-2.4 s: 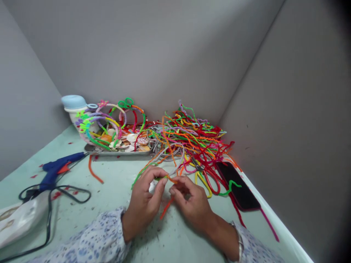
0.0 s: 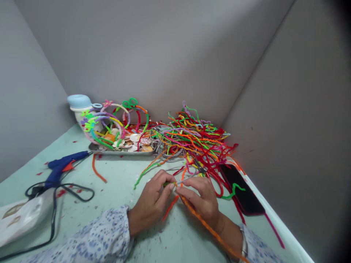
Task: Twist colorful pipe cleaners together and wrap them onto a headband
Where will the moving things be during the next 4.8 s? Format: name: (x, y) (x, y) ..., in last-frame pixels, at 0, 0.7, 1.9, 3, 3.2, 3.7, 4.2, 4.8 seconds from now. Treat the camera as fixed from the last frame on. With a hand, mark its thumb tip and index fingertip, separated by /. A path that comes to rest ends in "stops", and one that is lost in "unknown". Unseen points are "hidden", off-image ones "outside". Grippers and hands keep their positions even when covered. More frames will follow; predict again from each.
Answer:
long orange pipe cleaner: (207, 226) (222, 214) (219, 191) (207, 168) (204, 167) (194, 163) (190, 164) (194, 163)
thin headband partly wrapped in pipe cleaners: (172, 183) (173, 186) (173, 189) (173, 191) (174, 191) (173, 189) (172, 186) (172, 185)
left hand: (173, 185)/(176, 187) (174, 185)/(178, 190) (177, 191)/(179, 193) (175, 192)/(176, 197) (175, 192)/(177, 197) (175, 189)/(175, 194) (173, 187)/(176, 189) (173, 186)/(176, 189)
right hand: (185, 192)/(177, 190) (184, 190)/(178, 187) (180, 185)/(178, 187) (180, 185)/(181, 193) (180, 184)/(182, 193) (179, 183)/(180, 186) (182, 187)/(177, 185) (181, 185)/(177, 183)

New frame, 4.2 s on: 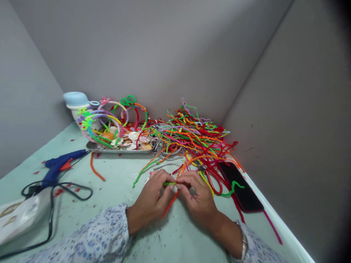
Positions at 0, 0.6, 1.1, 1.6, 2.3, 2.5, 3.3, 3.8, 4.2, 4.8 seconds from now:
long orange pipe cleaner: (189, 162) (193, 161) (193, 161) (193, 163) (191, 162) (191, 163) (189, 162) (189, 161) (188, 153) (187, 189)
thin headband partly wrapped in pipe cleaners: (172, 184) (172, 183) (171, 182) (171, 183) (171, 183) (172, 183) (172, 184) (169, 177) (172, 180) (161, 160)
left hand: (173, 185)/(176, 187) (172, 185)/(175, 187) (172, 184)/(175, 185) (172, 184)/(175, 186) (172, 184)/(174, 186) (173, 184)/(174, 187) (174, 186)/(175, 189) (168, 177)/(172, 177) (169, 180)/(172, 182) (160, 162)/(161, 167)
right hand: (181, 185)/(177, 183) (181, 183)/(177, 181) (180, 184)/(176, 181) (180, 183)/(176, 181) (179, 184)/(176, 183) (178, 183)/(176, 185) (178, 184)/(178, 188) (182, 185)/(179, 177) (177, 190)/(175, 171) (184, 201)/(183, 190)

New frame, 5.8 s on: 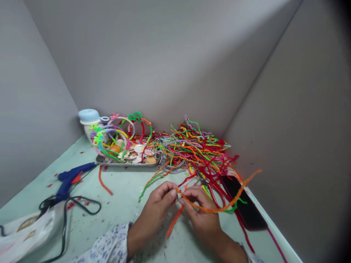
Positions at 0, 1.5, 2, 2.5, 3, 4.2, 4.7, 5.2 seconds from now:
long orange pipe cleaner: (222, 210) (223, 226) (218, 201) (206, 180) (202, 176) (192, 179) (189, 177) (188, 177)
thin headband partly wrapped in pipe cleaners: (177, 191) (175, 197) (174, 195) (174, 195) (176, 196) (175, 198) (175, 200) (174, 197)
left hand: (177, 191)/(178, 194) (181, 196)/(184, 202) (180, 196)/(182, 201) (180, 196)/(179, 201) (179, 197)/(180, 202) (176, 199)/(177, 203) (177, 202)/(178, 205) (173, 197)/(176, 200)
right hand: (182, 198)/(183, 198) (189, 199)/(186, 200) (184, 199)/(185, 203) (184, 197)/(184, 200) (185, 197)/(187, 203) (184, 193)/(185, 204) (182, 195)/(183, 204) (182, 199)/(181, 197)

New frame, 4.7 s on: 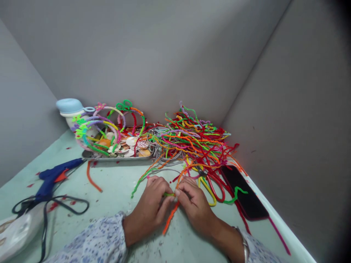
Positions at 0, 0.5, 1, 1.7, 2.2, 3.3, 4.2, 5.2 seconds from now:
right hand: (177, 189)/(179, 199) (177, 194)/(176, 191) (177, 192)/(173, 191) (177, 191)/(174, 191) (177, 192)/(175, 192) (177, 194)/(175, 194) (178, 194)/(177, 198) (179, 193)/(179, 199)

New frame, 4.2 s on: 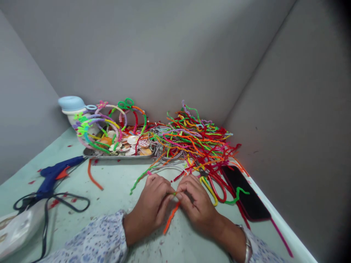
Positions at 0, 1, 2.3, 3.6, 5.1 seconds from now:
long orange pipe cleaner: (188, 168) (189, 168) (193, 167) (183, 196) (254, 197)
thin headband partly wrapped in pipe cleaners: (173, 194) (174, 194) (165, 185) (163, 181) (170, 191)
left hand: (170, 195)/(176, 199) (170, 196)/(176, 198) (159, 187)/(166, 186) (161, 182)/(165, 180) (169, 192)/(173, 192)
right hand: (179, 193)/(178, 197) (180, 193)/(181, 198) (198, 170)/(200, 159) (174, 206)/(173, 192) (175, 198)/(177, 194)

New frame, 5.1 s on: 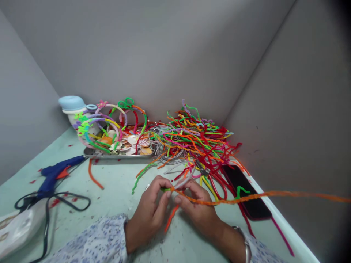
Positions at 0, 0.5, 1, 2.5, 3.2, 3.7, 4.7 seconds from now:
long orange pipe cleaner: (255, 196) (234, 180) (224, 177) (227, 204) (226, 208) (211, 192) (202, 171)
right hand: (175, 196)/(177, 193) (178, 192)/(178, 195) (178, 191)/(179, 196) (180, 191)/(176, 190) stops

